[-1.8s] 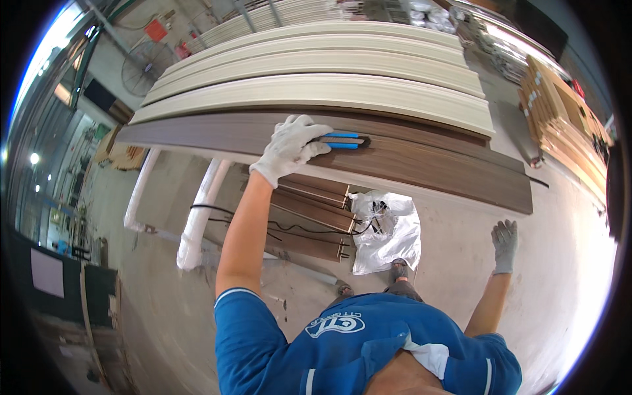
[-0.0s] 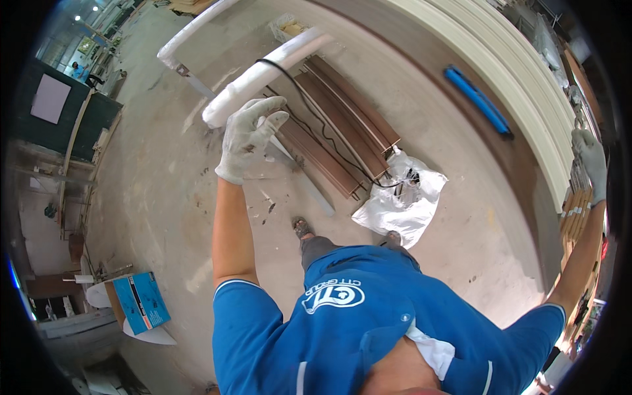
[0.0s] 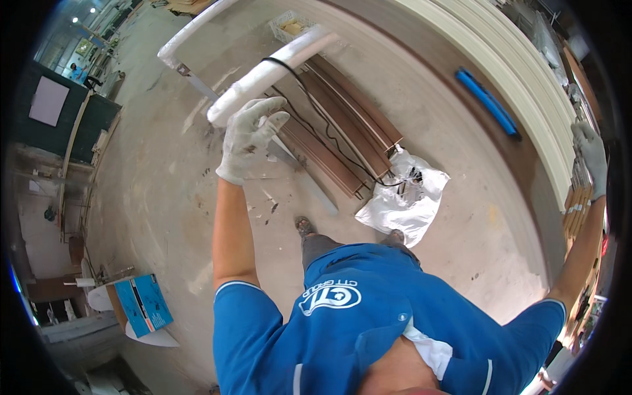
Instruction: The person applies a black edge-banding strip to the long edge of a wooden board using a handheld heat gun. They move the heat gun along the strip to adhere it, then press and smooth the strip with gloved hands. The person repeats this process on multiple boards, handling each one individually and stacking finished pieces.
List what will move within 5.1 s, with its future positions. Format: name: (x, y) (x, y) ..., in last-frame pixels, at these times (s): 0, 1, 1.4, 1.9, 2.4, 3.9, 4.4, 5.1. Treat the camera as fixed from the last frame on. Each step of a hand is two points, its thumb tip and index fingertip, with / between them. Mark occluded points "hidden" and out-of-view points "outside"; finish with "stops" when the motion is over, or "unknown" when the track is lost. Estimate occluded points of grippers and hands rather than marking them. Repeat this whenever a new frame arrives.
long brown board with cream underside: (502, 64) (502, 64) (502, 64) (502, 64) outside outside outside outside
left hand: (287, 115)/(281, 102) (261, 96)/(256, 75) (261, 94)/(259, 70) (259, 100)/(256, 74) (256, 107)/(252, 82) outside outside outside
right hand: (575, 128)/(574, 131) (438, 18)/(448, 23) (439, 31)/(448, 33) outside/(438, 2) outside/(430, 1) outside unknown

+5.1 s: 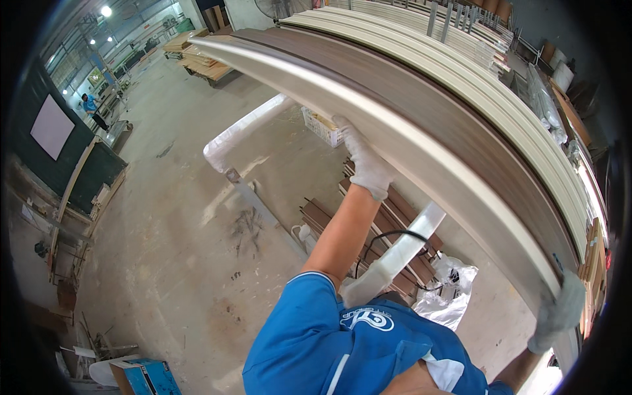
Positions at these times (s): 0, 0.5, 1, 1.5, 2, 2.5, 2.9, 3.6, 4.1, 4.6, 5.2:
long brown board with cream underside: (415, 153) (356, 221) (342, 234) (337, 253) (384, 292) (418, 309) (442, 338) (421, 334) (441, 337) (432, 346) (424, 341)
left hand: (335, 120)/(371, 111) (296, 155)/(306, 153) (295, 158)/(299, 155) (232, 191)/(241, 187) (386, 265)/(384, 249) (439, 319)/(446, 295) (427, 336)/(409, 325) (414, 340)/(381, 328) (430, 342)/(392, 330) (471, 390)/(443, 381) outside
right hand: (546, 284)/(570, 271) (438, 307)/(442, 288) (385, 308)/(387, 298) (438, 269)/(450, 260) (536, 247)/(541, 239) (544, 364)/(548, 362) (515, 386)/(516, 382) (505, 390)/(502, 393) (508, 388)/(505, 387) unknown

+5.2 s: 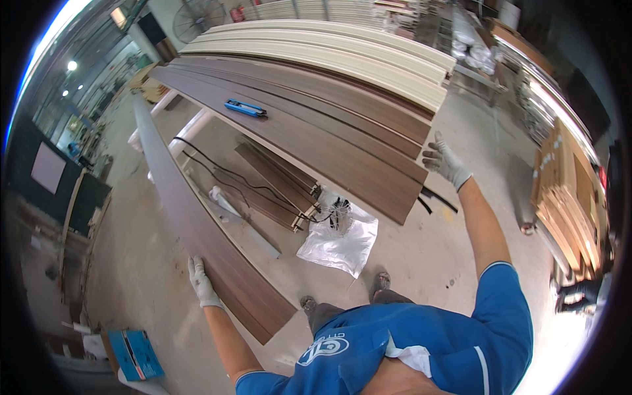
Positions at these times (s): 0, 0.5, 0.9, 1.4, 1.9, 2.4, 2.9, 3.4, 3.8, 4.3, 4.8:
long brown board with cream underside: (176, 193) (170, 176) (185, 205) stops
long brown grooved board: (267, 81) (268, 88) (282, 95) (346, 144) (359, 169) (375, 186) (389, 168) (367, 188) (313, 212) stops
left hand: (196, 255)/(191, 253) (201, 259)/(195, 253) (337, 290)/(331, 277) (397, 176)/(403, 173) (480, 245)/(476, 242) (430, 202)/(428, 197) (473, 223)/(467, 220) (477, 281)/(469, 263) (399, 316)/(400, 294) (366, 279)/(369, 259) (332, 256)/(340, 246)
right hand: (436, 132)/(426, 144) (411, 131)/(406, 130) (427, 144)/(421, 139) (529, 238)/(519, 231) (506, 239)/(496, 232) (518, 303)/(516, 290) (520, 311)/(524, 304) (510, 324)/(511, 314) (494, 341)/(499, 330) (498, 345)/(504, 337) (490, 343)/(496, 334)

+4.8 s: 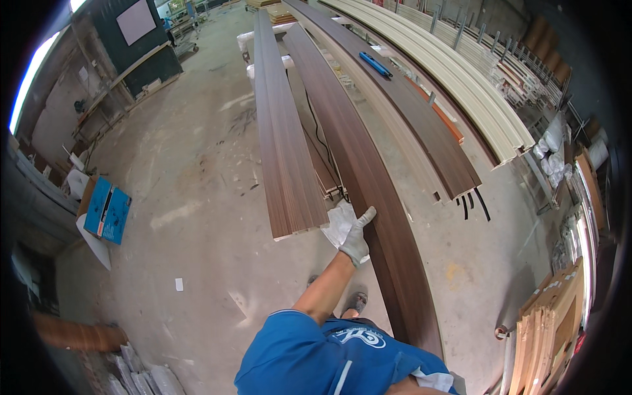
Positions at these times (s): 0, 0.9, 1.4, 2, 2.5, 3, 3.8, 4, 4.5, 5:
long brown board with cream underside: (278, 114) (278, 114) (278, 114) (278, 114) (278, 114) (278, 114) (278, 114) (268, 71) (268, 60) (272, 63)
long brown grooved board: (365, 178) (376, 168) (377, 156) (355, 140) (339, 109) (366, 104) stops
left hand: (374, 208)/(380, 208) (391, 208)/(393, 205) (384, 193)/(377, 188) (392, 230)/(386, 217) (351, 210)/(364, 215) (216, 229)/(222, 236) (209, 167)/(212, 173) (212, 145)/(216, 151) (252, 54)/(258, 60) (266, 55)/(266, 60)
right hand: (434, 383)/(441, 380) (437, 266)/(434, 256) (454, 280)/(446, 289) (439, 270)/(429, 263) (423, 199)/(407, 202) (383, 228)/(387, 236) (289, 66)/(295, 67) (270, 72)/(281, 66) (285, 91)/(302, 94) (298, 95)/(308, 106)

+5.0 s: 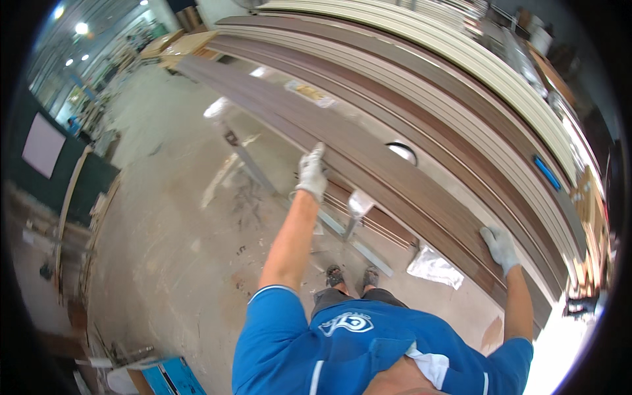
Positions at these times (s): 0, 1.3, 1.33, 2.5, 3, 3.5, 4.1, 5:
blue utility knife: (547, 173) (509, 147) (493, 143) hidden hidden outside (216, 80) (196, 49)
long brown board with cream underside: (370, 168) (157, 59) stops
long black rubber strip: (406, 147) (449, 134) (447, 134) (348, 24) outside (167, 37) (202, 87) (172, 89)
left hand: (319, 143)/(319, 150) (429, 122)/(433, 114) (430, 120)/(434, 112) (190, 94)/(195, 92) (149, 107)/(155, 108) (132, 140)/(136, 139) (155, 136)/(156, 136) (157, 87)/(159, 83)
right hand: (482, 232)/(483, 233) (499, 148)/(495, 134) (476, 149)/(471, 129) unknown

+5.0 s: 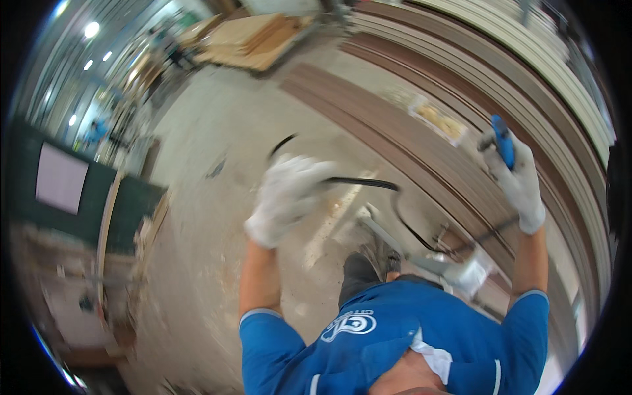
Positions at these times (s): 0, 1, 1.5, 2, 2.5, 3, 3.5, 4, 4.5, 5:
blue utility knife: (505, 145) (353, 95) (327, 109) (311, 97) (309, 97) (321, 91) (319, 95) (313, 108) (301, 90) (295, 79)
long black rubber strip: (434, 249) (341, 99) (345, 127) (341, 127) (340, 125) (311, 109) (342, 116) (352, 131) (352, 126) (352, 118)
left hand: (326, 185)/(331, 175) (267, 96)/(270, 91) (281, 84)/(281, 79) (289, 81)/(291, 77) (288, 79)/(290, 76) (266, 65)/(267, 60) (277, 79)/(278, 77) (289, 80)/(291, 76) (294, 83)/(294, 82) (294, 84)/(295, 80)
right hand: (479, 158)/(480, 148) (346, 105)/(350, 99) (332, 111)/(329, 102) (318, 99)/(314, 92) (315, 98)/(312, 91) (314, 102)/(319, 105) (326, 95)/(321, 85) (321, 100)/(320, 97) (307, 88)/(305, 81) (300, 81)/(295, 67)

